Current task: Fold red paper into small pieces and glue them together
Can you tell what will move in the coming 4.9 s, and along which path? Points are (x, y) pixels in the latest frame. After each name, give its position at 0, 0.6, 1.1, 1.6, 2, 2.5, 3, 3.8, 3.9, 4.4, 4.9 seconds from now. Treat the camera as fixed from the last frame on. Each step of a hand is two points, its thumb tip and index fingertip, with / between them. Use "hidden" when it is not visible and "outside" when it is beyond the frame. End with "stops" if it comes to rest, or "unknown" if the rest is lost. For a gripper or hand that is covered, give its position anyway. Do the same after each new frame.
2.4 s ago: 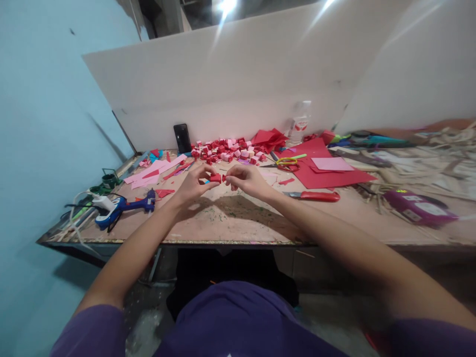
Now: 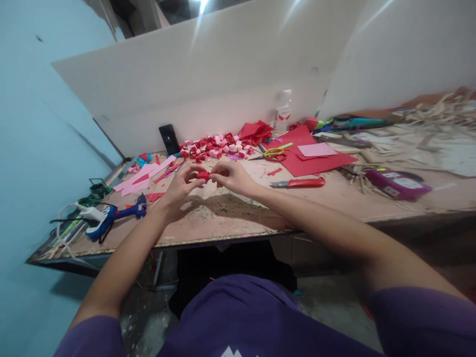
right hand: (209, 176)/(212, 179) (209, 176)/(211, 178) (208, 176)/(211, 179) (208, 176)/(211, 180) (207, 176)/(211, 180) (211, 175)/(213, 178) (208, 181)/(211, 183) (209, 179)/(209, 182) (209, 179)/(208, 179) (209, 181)/(202, 176) (210, 183)/(200, 171)

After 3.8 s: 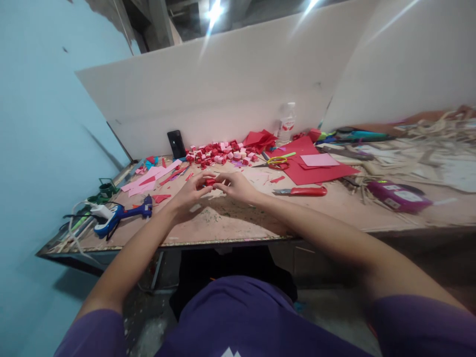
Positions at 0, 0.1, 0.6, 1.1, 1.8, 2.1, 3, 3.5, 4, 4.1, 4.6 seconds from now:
small folded red paper piece: (210, 181) (210, 182) (211, 182) (210, 184) (207, 194) (206, 200) (205, 240) (204, 213) stops
blue pen: (200, 188) (200, 188) (200, 188) (200, 188) (200, 188) (201, 190) (205, 196) (212, 197) (212, 195) (212, 198) (210, 198)
clear pen cap: hidden hidden hidden hidden (188, 199) hidden hidden hidden (205, 198) (205, 198) (201, 200)
left hand: (215, 188)/(216, 178) (215, 187)/(216, 178) (215, 187)/(212, 181) (215, 191)/(213, 181) (200, 175)/(197, 166) (207, 203)/(210, 194) (209, 246)/(217, 235) (208, 218)/(209, 211) (210, 205)/(206, 198) (212, 202)/(207, 203) (204, 198)/(201, 208)
right hand: (214, 184)/(214, 187) (214, 184)/(212, 184) (214, 186)/(207, 181) stops

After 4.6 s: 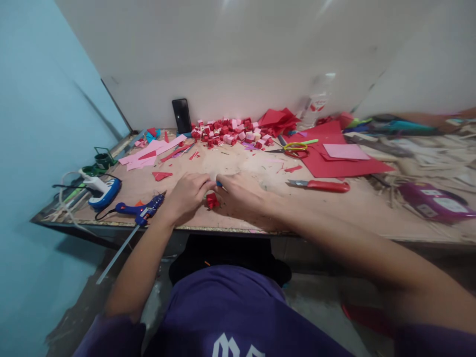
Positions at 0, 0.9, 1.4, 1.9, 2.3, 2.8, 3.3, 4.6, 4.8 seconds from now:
small folded red paper piece: (211, 200) (212, 199) (216, 209) (215, 209) (212, 203) (210, 200) (227, 177) (226, 168) (225, 168)
blue pen: (220, 183) (233, 171) (238, 209) (236, 215) (226, 224) (230, 227) (258, 164) (245, 172) (243, 173)
left hand: (212, 181)/(207, 191) (220, 205)/(211, 193) (216, 215)/(219, 207) (213, 212)/(219, 204) (214, 208)/(216, 203) (212, 204)/(215, 201) (230, 184)/(230, 182) (227, 173)/(230, 168) (228, 173)/(229, 171)
right hand: (211, 198)/(220, 190) (233, 172)/(223, 172) (236, 206)/(238, 206) (225, 216)/(225, 211) (222, 212)/(220, 208) (221, 211)/(218, 204) (242, 160)/(244, 160) (236, 170)/(233, 168) (235, 170)/(231, 170)

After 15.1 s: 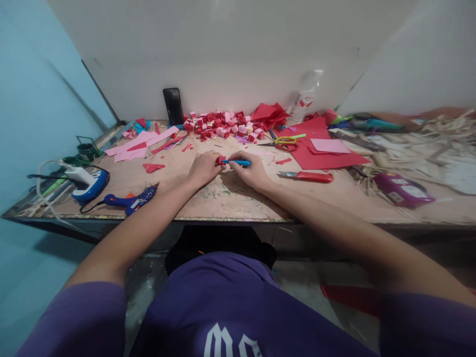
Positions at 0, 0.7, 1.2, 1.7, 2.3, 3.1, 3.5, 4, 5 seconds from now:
blue pen: (237, 163) (238, 162) (238, 163) (239, 162) (239, 161) (242, 159) (253, 151) (256, 148) (240, 160)
clear pen cap: hidden hidden hidden hidden hidden hidden hidden (200, 180) (213, 165)
left hand: (224, 165)/(222, 164) (223, 165)/(222, 163) (224, 165)/(222, 164) (223, 166)/(222, 164) (224, 165)/(222, 164) (225, 167)/(225, 163) (224, 147)/(224, 146) (199, 172)/(201, 169) (217, 170)/(215, 169)
right hand: (231, 163)/(229, 163) (231, 162)/(229, 163) (232, 163)/(230, 163) (232, 162)/(230, 163) (233, 161)/(231, 162) (236, 158)/(235, 159) (247, 148)/(246, 150) (247, 147)/(246, 148) (232, 163)/(225, 163)

